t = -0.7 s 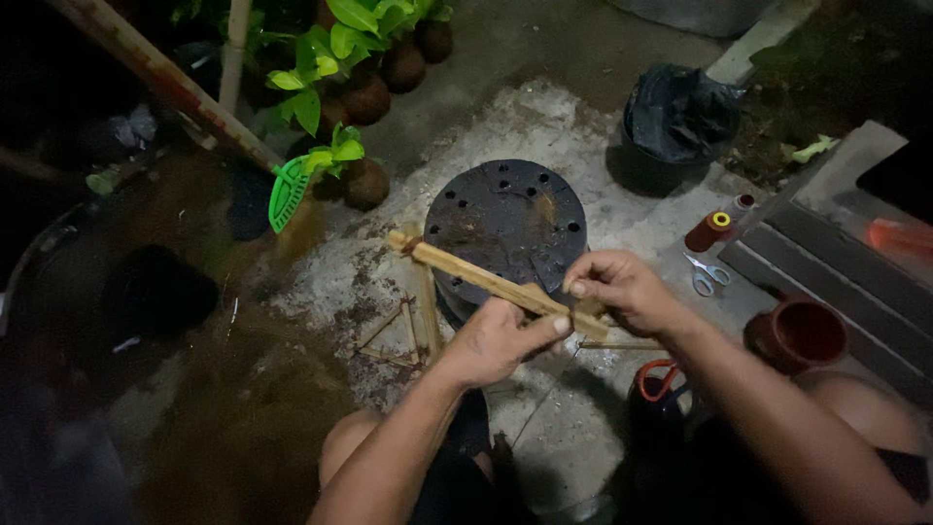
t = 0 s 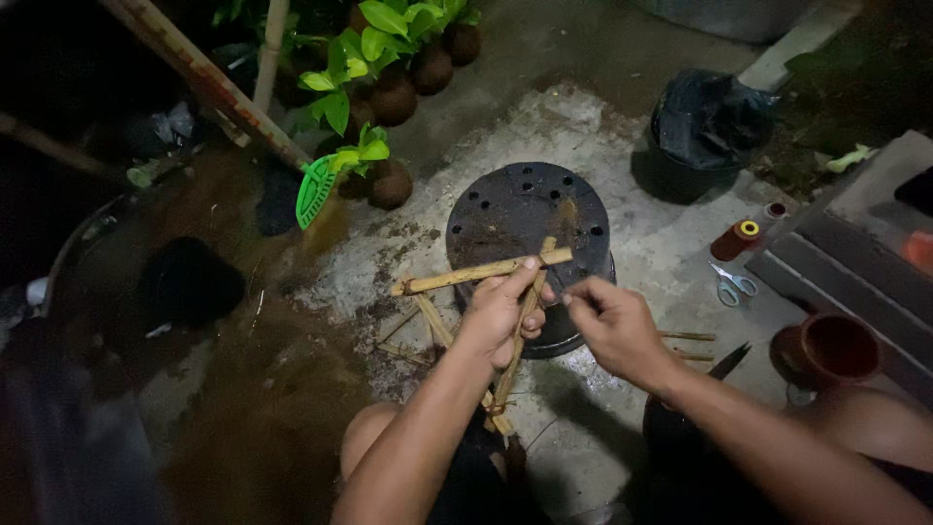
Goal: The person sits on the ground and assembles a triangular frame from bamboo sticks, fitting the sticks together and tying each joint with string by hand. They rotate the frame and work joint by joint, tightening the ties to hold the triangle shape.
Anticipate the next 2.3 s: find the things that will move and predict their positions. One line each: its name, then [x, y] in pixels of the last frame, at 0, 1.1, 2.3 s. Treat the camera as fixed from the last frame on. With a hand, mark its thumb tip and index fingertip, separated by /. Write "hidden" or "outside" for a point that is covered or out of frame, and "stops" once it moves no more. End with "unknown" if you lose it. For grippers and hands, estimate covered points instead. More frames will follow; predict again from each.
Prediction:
triangular bamboo frame: [478, 314] [503, 300] [451, 299]
thin dark string: [557, 281] [586, 315] [542, 306]
left hand: [528, 258]/[541, 286] [580, 333]/[585, 327] [530, 277]/[526, 306]
right hand: [570, 300]/[566, 301] [591, 302]/[584, 302] [554, 335]/[553, 328]

